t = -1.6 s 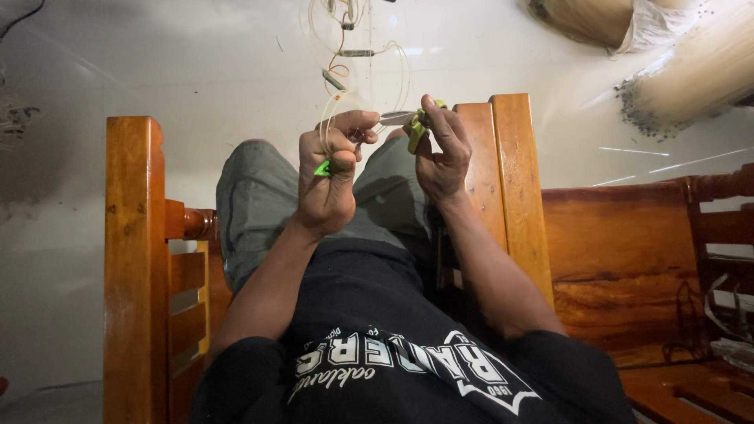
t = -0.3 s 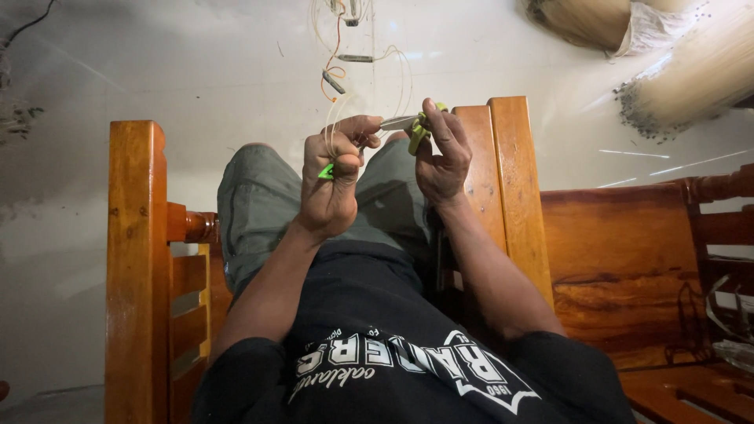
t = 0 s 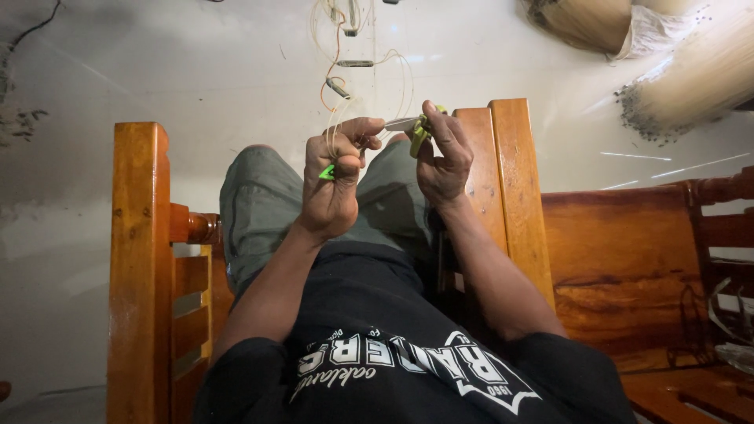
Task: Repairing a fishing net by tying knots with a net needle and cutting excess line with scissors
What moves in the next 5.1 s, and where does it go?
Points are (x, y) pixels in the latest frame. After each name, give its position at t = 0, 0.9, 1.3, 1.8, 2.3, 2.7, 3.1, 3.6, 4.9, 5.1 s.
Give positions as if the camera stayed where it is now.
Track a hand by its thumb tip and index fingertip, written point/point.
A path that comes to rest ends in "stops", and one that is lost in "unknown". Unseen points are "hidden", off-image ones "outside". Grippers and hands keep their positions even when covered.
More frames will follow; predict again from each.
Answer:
green-handled scissors: (417, 126) (488, 198) stops
green net needle: (328, 173) (247, 145) (300, 121) (428, 122) (579, 157) (581, 182) (583, 228) (600, 129) (597, 101) (603, 100)
fishing net with weighted line: (353, 73) outside outside outside outside outside outside outside outside outside
left hand: (353, 163)/(357, 174) (238, 113)/(214, 74) (313, 115)/(324, 107) (423, 136)/(425, 109) (363, 145)/(363, 130) (332, 134)/(337, 126) (374, 69)/(427, 82) (95, 46)/(89, 13) (164, 74)/(179, 70) (162, 80)/(177, 72)
right hand: (424, 130)/(430, 104) (515, 196)/(521, 198) (508, 161)/(513, 148) (419, 129)/(429, 114) (637, 182)/(616, 176) (500, 100)/(477, 96) (523, 188)/(500, 162) (643, 68)/(612, 66) (630, 41)/(625, 37) (635, 41)/(631, 36)

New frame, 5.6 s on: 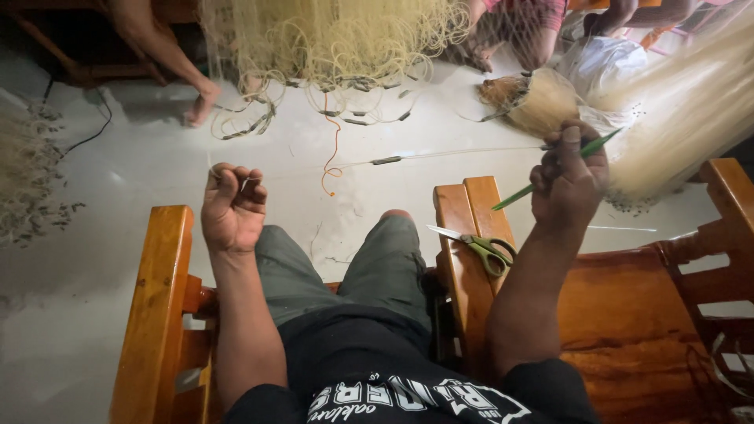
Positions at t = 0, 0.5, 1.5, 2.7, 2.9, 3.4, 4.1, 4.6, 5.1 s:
green net needle: (557, 170) (569, 169) (507, 224) (540, 189) (544, 191) (476, 231) (463, 191) (445, 174) (432, 184)
fishing net with weighted line: (348, 53) (340, 70) (333, 38) (308, 59) (311, 60) (320, 48) (314, 48) (329, 47) (317, 55)
left hand: (227, 174)/(229, 171) (275, 188)/(266, 190) (348, 115)/(382, 106) (142, 164)/(173, 160) (142, 168)/(140, 156) (332, 199)/(393, 148) (134, 175)/(142, 154) (121, 180)/(123, 154) (226, 190)/(89, 163)
right hand: (574, 128)/(572, 126) (587, 128)/(581, 129) (534, 196)/(504, 186) (589, 152)/(575, 153) (565, 144)/(547, 153) (427, 207)/(421, 214) (432, 156)/(440, 169) (402, 176)/(416, 189) (393, 186)/(410, 198)

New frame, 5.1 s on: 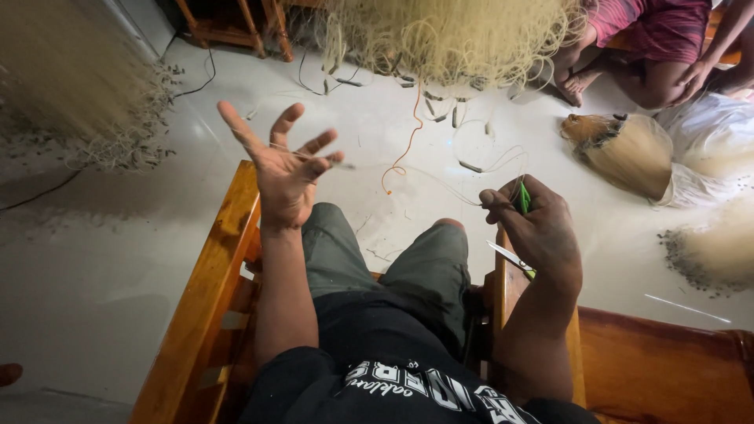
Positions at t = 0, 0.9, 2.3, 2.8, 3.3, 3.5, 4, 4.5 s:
green-handled scissors: (518, 263) (518, 263) (518, 263) (518, 263) (535, 247) (531, 250) (485, 206) (448, 203)
green net needle: (522, 198) (510, 200) (639, 243) (597, 294) (597, 310) (594, 313) (495, 256) (447, 240)
fishing net with weighted line: (448, 49) (442, 63) hidden hidden hidden (432, 62) (419, 77) (405, 120)
left hand: (327, 157)/(223, 106) (303, 172)/(246, 110) unknown
right hand: (481, 191)/(494, 207) (470, 193)/(481, 207) (611, 227)/(606, 228) (564, 292)/(564, 283) (552, 299)/(560, 287) (546, 299)/(563, 280) (470, 263)/(484, 228) (427, 232)/(438, 204)

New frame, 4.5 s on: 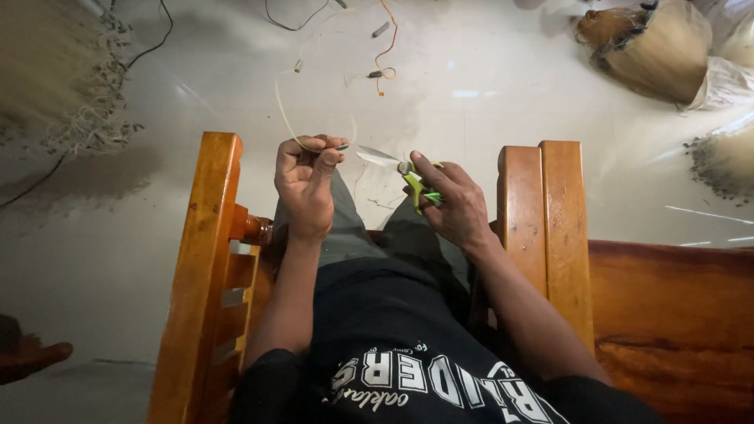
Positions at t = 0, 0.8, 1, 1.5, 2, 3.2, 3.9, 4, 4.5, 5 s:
green-handled scissors: (409, 174) (410, 178) (408, 179) (406, 180) (410, 180) (415, 176) (430, 178) (430, 180) stops
green net needle: (432, 197) (432, 195) (431, 197) (432, 197) (435, 196) (439, 197) (446, 196) stops
fishing net with weighted line: (359, 59) (368, 46) (367, 43) (371, 45) (378, 46) (408, 49) (409, 48) (408, 48) (406, 47) (421, 47)
left hand: (331, 150)/(319, 145) (341, 158)/(333, 158) (342, 159)/(335, 159) (342, 162)/(337, 162) (333, 158)/(324, 158) (347, 159)/(340, 159) (369, 178)/(353, 176) (371, 181)/(356, 179) (372, 182)/(358, 181) (381, 187)/(369, 185)
right hand: (410, 189)/(417, 157) (412, 189)/(418, 157) (410, 190)/(416, 158) (414, 191)/(417, 161) (416, 193)/(416, 158) (412, 189)/(417, 157) (439, 178)/(433, 152) (441, 177)/(433, 154) (448, 175)/(443, 151) (447, 178)/(440, 154)

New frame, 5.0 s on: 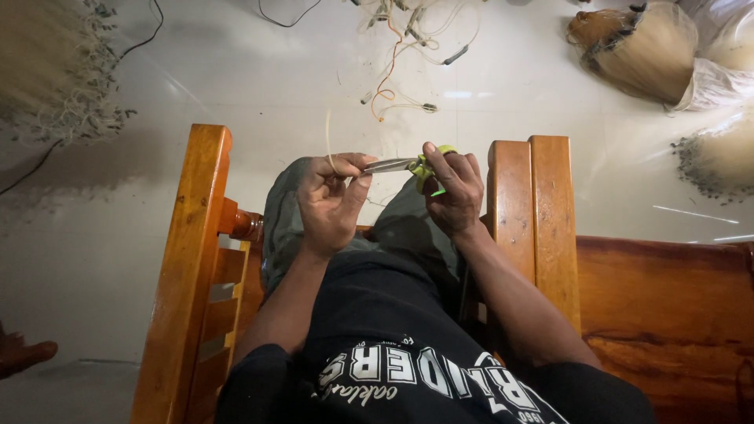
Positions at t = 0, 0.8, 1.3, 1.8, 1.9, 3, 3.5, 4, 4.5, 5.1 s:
green-handled scissors: (417, 166) (450, 163) (455, 102) (421, 89) (403, 92) (370, 83) (384, 101) (399, 112) (506, 196) (368, 146)
green net needle: (438, 192) (452, 181) (461, 144) (436, 137) (432, 143) (422, 142) (441, 166) (439, 158) (565, 239) (578, 178)
fishing net with weighted line: (406, 35) (391, 32) (393, 3) outside outside outside outside outside outside outside
left hand: (368, 177)/(355, 175) (312, 154)/(296, 148) (381, 159)/(371, 154) (509, 326)/(494, 305) (509, 336)/(493, 328) (469, 306)/(456, 293) (363, 124)/(399, 119) (328, 143)/(337, 144) (246, 135)/(254, 134) (296, 172)/(299, 169)
right hand: (436, 171)/(428, 146) (430, 158)/(451, 139) (420, 124)/(450, 102) (429, 97)/(465, 94) (422, 102)/(457, 97) (411, 99)/(447, 94) (431, 124)/(469, 119) (399, 131)/(437, 121) (532, 227)/(544, 213) (554, 173)/(574, 171)

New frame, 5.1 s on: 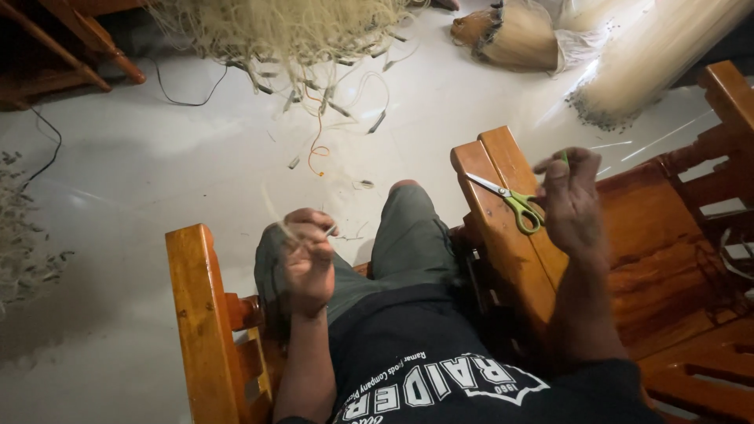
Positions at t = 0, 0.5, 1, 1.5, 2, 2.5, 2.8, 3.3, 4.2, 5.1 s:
green net needle: (563, 160) (394, 233) (486, 176) (485, 197) (480, 195) (496, 191) (482, 181) (368, 234) (262, 225) (309, 240)
fishing net with weighted line: (300, 45) (306, 32) (317, 41) (321, 82) (308, 110) (298, 116) (295, 116) (294, 114) (260, 98) (252, 125)
left hand: (328, 245)/(325, 240) (404, 259)/(365, 215) (353, 225)/(321, 204) (346, 230)/(312, 218) (343, 235)/(325, 227) (338, 237)/(321, 231) (338, 238)/(314, 230) (341, 245)/(314, 233) (211, 250)/(221, 247) (256, 252)/(238, 260)
right hand: (544, 162)/(556, 155) (392, 239)/(372, 224) (539, 161)/(522, 136) (505, 185)/(480, 170) (477, 180)/(461, 175) (493, 170)/(478, 168) (462, 182)/(454, 177) (343, 242)/(340, 238) (235, 230)/(232, 227) (266, 244)/(269, 242)

